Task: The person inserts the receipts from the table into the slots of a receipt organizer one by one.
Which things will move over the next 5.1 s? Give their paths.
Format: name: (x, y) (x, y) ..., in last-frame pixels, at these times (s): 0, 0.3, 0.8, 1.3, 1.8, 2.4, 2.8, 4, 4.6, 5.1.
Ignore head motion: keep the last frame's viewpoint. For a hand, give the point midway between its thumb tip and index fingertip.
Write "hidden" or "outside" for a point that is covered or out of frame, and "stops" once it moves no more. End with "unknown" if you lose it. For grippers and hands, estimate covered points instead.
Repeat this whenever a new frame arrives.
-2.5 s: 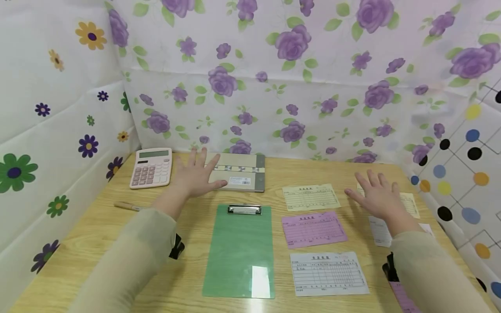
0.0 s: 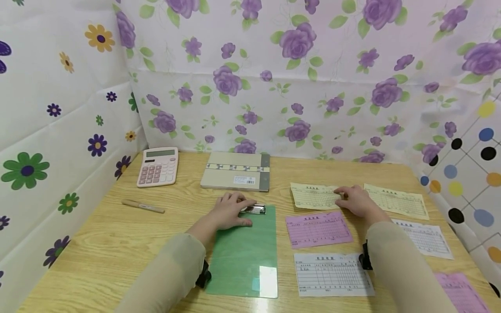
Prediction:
yellow receipt: (317, 197) (317, 197) (318, 196) (320, 195) (318, 192) (294, 204) (283, 216) (241, 240) (236, 234) (237, 232)
left hand: (253, 210) (252, 210) (252, 210) (253, 209) (251, 208) (248, 207) (245, 208) (239, 207) stops
right hand: (330, 195) (329, 195) (334, 192) (336, 192) (335, 187) (312, 194) (300, 202) (256, 222) (252, 223) (253, 219)

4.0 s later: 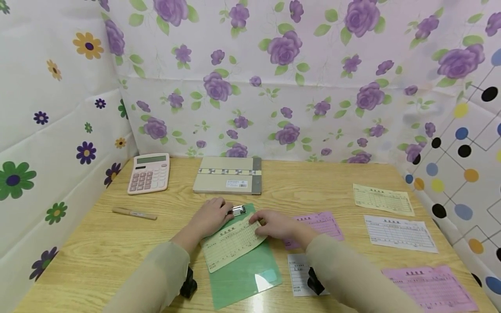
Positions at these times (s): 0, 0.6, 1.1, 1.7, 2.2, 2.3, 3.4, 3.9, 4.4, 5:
yellow receipt: (234, 243) (229, 237) (231, 235) (230, 230) (230, 226) stops
right hand: (249, 225) (245, 225) (246, 222) (246, 217) (244, 215) (245, 215) (315, 217) (323, 222) (325, 222) (322, 215)

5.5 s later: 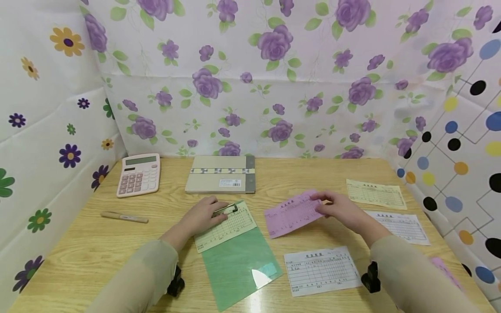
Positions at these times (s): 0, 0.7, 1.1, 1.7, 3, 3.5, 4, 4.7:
pink receipt: (295, 215) (256, 222) (243, 229) (228, 235) (225, 229) stops
right hand: (307, 202) (270, 206) (258, 214) (244, 218) (238, 216) (238, 213) (267, 214) (304, 239)

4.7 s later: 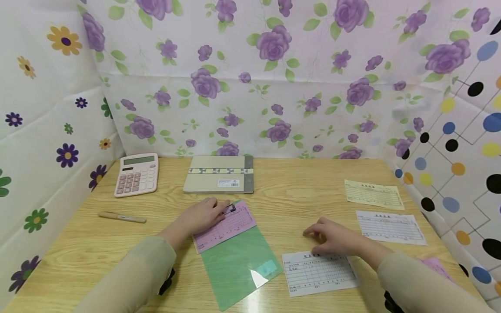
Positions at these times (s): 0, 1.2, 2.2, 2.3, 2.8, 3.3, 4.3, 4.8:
white receipt: (319, 272) (318, 256) (317, 254) (317, 253) (320, 246) (316, 223) (263, 226) (242, 233)
right hand: (302, 239) (323, 238) (329, 239) (329, 237) (330, 227) (326, 207) (278, 205) (259, 212)

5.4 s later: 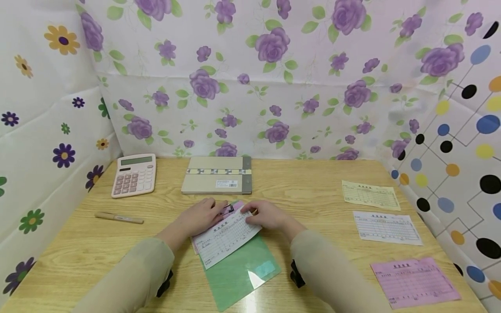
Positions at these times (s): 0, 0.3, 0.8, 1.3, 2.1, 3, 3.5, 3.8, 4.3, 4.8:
white receipt: (227, 237) (225, 238) (223, 238) (222, 235) (222, 231) stops
right hand: (240, 214) (239, 215) (235, 219) (234, 217) (233, 214) (232, 211) (256, 207) (287, 202) (335, 195) (360, 193)

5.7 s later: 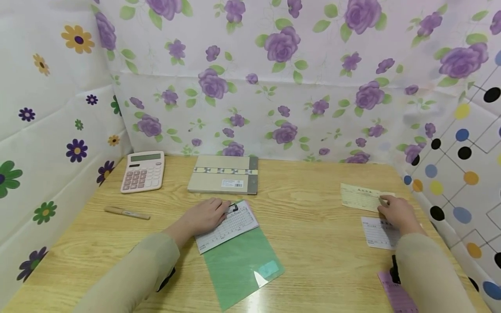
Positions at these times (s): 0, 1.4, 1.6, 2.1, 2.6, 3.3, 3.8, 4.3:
yellow receipt: (369, 198) (347, 198) (346, 196) (338, 193) (325, 191) (297, 194) (270, 211) (256, 225)
right hand: (373, 201) (354, 200) (354, 197) (345, 192) (331, 186) (305, 188) (279, 201) (267, 213)

